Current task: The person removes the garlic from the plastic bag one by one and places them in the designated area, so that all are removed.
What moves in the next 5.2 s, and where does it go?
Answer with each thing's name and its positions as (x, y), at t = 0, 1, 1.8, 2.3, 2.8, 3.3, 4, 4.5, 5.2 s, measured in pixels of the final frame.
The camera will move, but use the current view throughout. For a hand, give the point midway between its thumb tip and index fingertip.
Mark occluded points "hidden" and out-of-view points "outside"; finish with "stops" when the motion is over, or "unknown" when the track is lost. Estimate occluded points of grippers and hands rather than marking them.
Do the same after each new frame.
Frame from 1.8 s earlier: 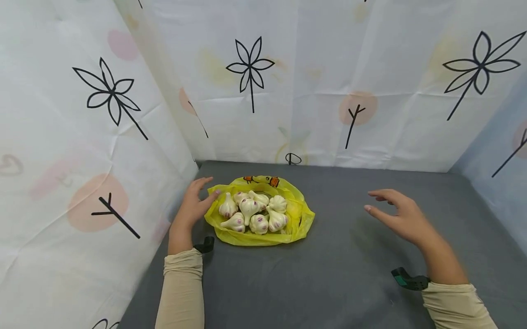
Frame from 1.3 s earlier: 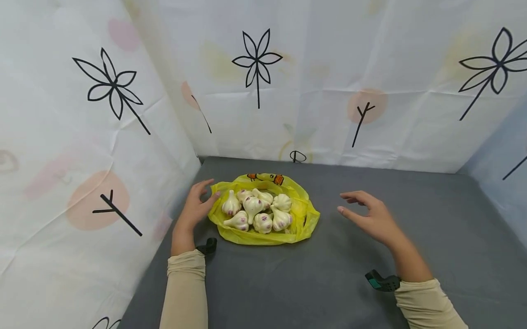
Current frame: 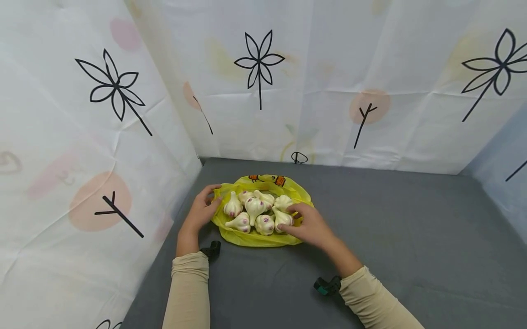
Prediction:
white garlic bulb: (283, 220) (291, 214) (357, 196) (392, 197) (395, 199) (392, 195) stops
right hand: (280, 220) (289, 217) (359, 197) (395, 196) (399, 200) (404, 197) (394, 190) (341, 190) (290, 204)

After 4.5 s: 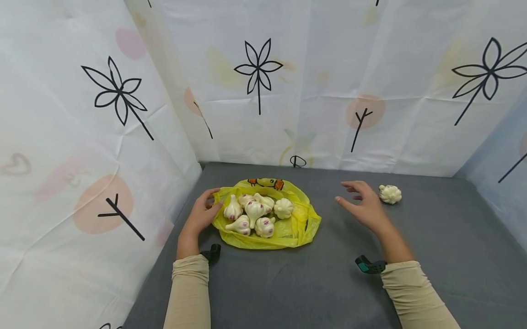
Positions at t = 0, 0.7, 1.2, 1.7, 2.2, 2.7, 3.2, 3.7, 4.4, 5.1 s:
white garlic bulb: (284, 208) (284, 208) (283, 209) (283, 209) (289, 205) (311, 196) (348, 192) (362, 195) (362, 197) (359, 193)
right hand: (339, 192) (289, 206) (278, 209) (278, 210) (285, 205) (309, 197) (345, 191) (361, 193) stops

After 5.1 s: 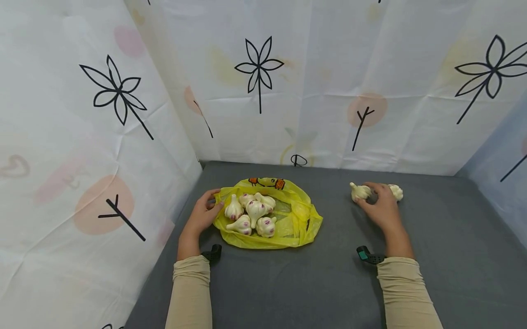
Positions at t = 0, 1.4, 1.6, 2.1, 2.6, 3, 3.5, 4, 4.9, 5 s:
white garlic bulb: (361, 193) (335, 184) stops
purple-tinged garlic bulb: (265, 227) (265, 227) (265, 227) (265, 227) (265, 227) (265, 227) (266, 227) (277, 217) (316, 197) (322, 195)
right hand: (362, 192) (289, 205) (279, 213) (267, 224) (265, 227) (264, 228) (265, 227) (278, 219) (320, 197) (325, 196)

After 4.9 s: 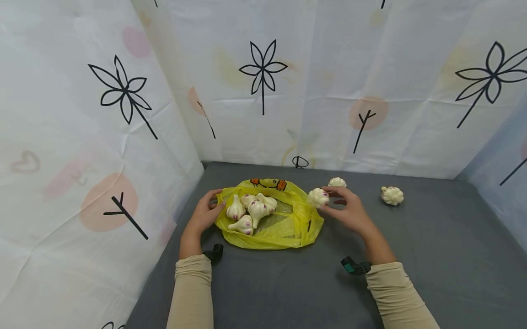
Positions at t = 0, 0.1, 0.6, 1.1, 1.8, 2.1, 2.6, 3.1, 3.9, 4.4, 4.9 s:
purple-tinged garlic bulb: (318, 198) (324, 196) (345, 194) (353, 194) (356, 194) stops
right hand: (322, 199) (326, 197) (347, 195) (358, 195) (360, 194) (361, 193) (359, 190) (340, 187) (286, 199) (266, 208) (257, 210)

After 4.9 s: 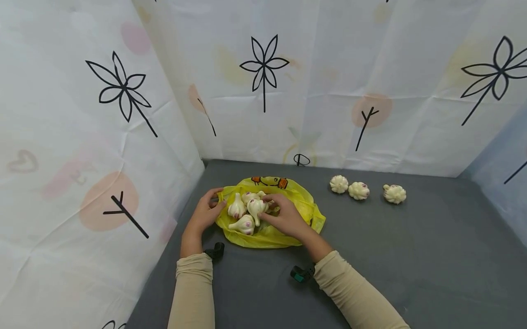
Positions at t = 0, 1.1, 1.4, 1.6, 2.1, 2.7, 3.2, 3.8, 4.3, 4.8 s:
long-stemmed garlic bulb: (256, 208) (267, 204) (281, 199) (294, 195) (325, 192) (336, 203) (336, 208) stops
right hand: (259, 208) (270, 204) (285, 199) (299, 196) (330, 194) (342, 204) (342, 208) (343, 208) (344, 204) (329, 198)

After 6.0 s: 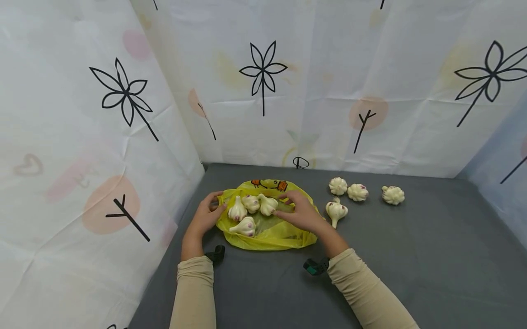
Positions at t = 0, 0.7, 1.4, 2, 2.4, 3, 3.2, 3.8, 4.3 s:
white garlic bulb: (268, 206) (268, 205) (268, 207) (270, 206) (274, 204) (288, 206) (295, 206) (319, 204) (340, 204)
right hand: (275, 206) (266, 204) (266, 206) (268, 206) (273, 204) (287, 206) (294, 206) (320, 205) (343, 204)

